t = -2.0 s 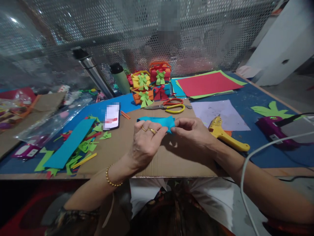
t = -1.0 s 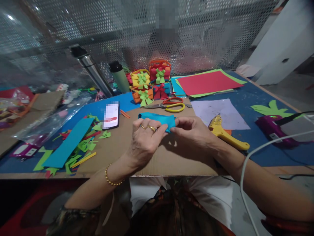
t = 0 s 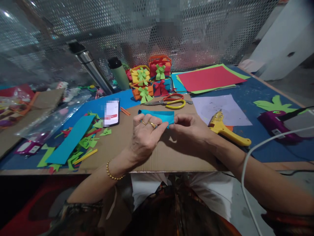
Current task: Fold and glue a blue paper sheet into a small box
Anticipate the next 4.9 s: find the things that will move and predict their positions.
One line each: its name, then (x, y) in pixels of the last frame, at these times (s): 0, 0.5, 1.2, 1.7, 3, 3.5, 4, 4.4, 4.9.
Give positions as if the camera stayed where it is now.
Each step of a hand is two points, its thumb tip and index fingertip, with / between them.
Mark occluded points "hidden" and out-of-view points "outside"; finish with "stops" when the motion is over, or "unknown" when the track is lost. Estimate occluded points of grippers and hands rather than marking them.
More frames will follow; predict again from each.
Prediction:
left hand: (164, 126)/(168, 124) (165, 126)/(168, 125) (163, 126)/(168, 124) (163, 123)/(166, 122) (158, 121)/(159, 119) (158, 121)/(161, 120) (159, 123)/(164, 119) (163, 125)/(165, 122) (161, 125)/(166, 124)
right hand: (168, 126)/(175, 130) (168, 124)/(179, 131) (166, 128)/(172, 129) (165, 124)/(173, 127) (165, 125)/(164, 126) (164, 125)/(163, 124) (166, 123)/(164, 125) (167, 121)/(170, 123) (168, 125)/(164, 121)

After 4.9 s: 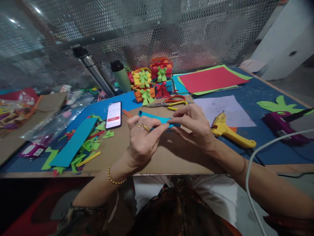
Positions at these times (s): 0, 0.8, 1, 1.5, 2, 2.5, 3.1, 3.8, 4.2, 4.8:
blue folded paper box: (159, 120) (159, 119) (159, 118) (158, 119) (161, 121) (150, 120) (162, 112) (163, 145) (163, 146) (169, 147)
left hand: (164, 127)/(170, 126) (165, 127)/(169, 125) (165, 127)/(169, 126) (162, 125)/(165, 124) (167, 130)/(169, 129) (163, 132)/(168, 131) (169, 134)/(169, 123) (167, 135)/(166, 134) (163, 135)/(160, 136) (161, 135)/(156, 140)
right hand: (171, 127)/(167, 123) (169, 128)/(170, 125) (170, 127)/(171, 127) (170, 127)/(167, 122) (173, 127)/(170, 133) (168, 123)/(170, 129) (172, 121)/(179, 134) (174, 135)/(182, 142) (170, 134)/(183, 138) (171, 133)/(174, 135)

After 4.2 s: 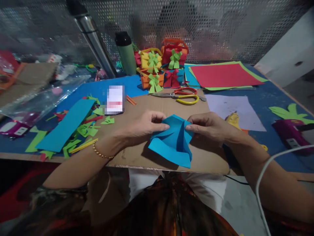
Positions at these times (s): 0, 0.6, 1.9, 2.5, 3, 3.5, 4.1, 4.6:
blue folded paper box: (172, 141) (178, 143) (177, 147) (175, 148) (176, 147) (175, 147) (168, 135) (166, 135)
left hand: (175, 129)/(170, 129) (171, 129)/(165, 133) (166, 135)/(165, 131) (170, 132)/(168, 131) (172, 132)/(171, 132) (166, 135)/(168, 130) (176, 119)/(170, 120) (174, 120)/(170, 115)
right hand: (184, 128)/(194, 135) (182, 127)/(183, 130) (182, 134)/(178, 132) (179, 132)/(183, 135) (180, 133)/(182, 134) (180, 133)/(180, 133) (180, 123)/(185, 128) (242, 132)/(244, 127)

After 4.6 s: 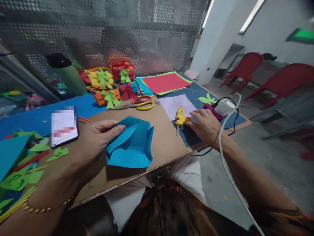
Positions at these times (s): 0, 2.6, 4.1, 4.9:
blue folded paper box: (130, 143) (126, 145) (132, 136) (142, 136)
yellow hot glue gun: (183, 119) hidden (155, 105) (166, 102)
left hand: (132, 127)/(130, 125) (125, 132)/(133, 129) (125, 116)/(120, 118) (147, 116)/(145, 117)

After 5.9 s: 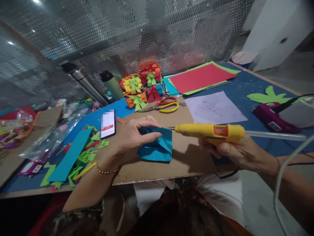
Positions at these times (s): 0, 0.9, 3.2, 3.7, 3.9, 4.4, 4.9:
blue folded paper box: (156, 146) (159, 146) (160, 149) (161, 150) (160, 150) (160, 150) (160, 154)
yellow hot glue gun: (212, 134) (212, 135) (218, 136) (221, 138) (217, 139) (226, 136) (195, 113)
left hand: (161, 135)/(162, 131) (165, 146)/(165, 131) (167, 150)/(168, 138) (167, 150)/(168, 138) (167, 150)/(168, 138) (167, 145)/(167, 138) (168, 139)/(167, 136)
right hand: (213, 147)/(200, 146) (209, 148)/(197, 145) (218, 152)/(205, 154) (218, 154)/(203, 148) (218, 154)/(204, 152) (225, 151)/(210, 151) (175, 132)/(179, 131)

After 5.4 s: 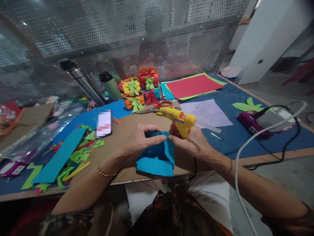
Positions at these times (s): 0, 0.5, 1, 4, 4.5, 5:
blue folded paper box: (157, 155) (159, 156) (166, 141) (160, 153) stops
yellow hot glue gun: (180, 121) (178, 122) (191, 112) (169, 132) (170, 132) hidden
left hand: (168, 138)/(165, 138) (171, 136)/(167, 134) (164, 127)/(164, 123) (150, 138)/(152, 135) stops
right hand: (168, 136)/(172, 135) (168, 137)/(172, 135) (175, 127)/(182, 124) (165, 136)/(180, 144) (165, 135)/(180, 144) unknown

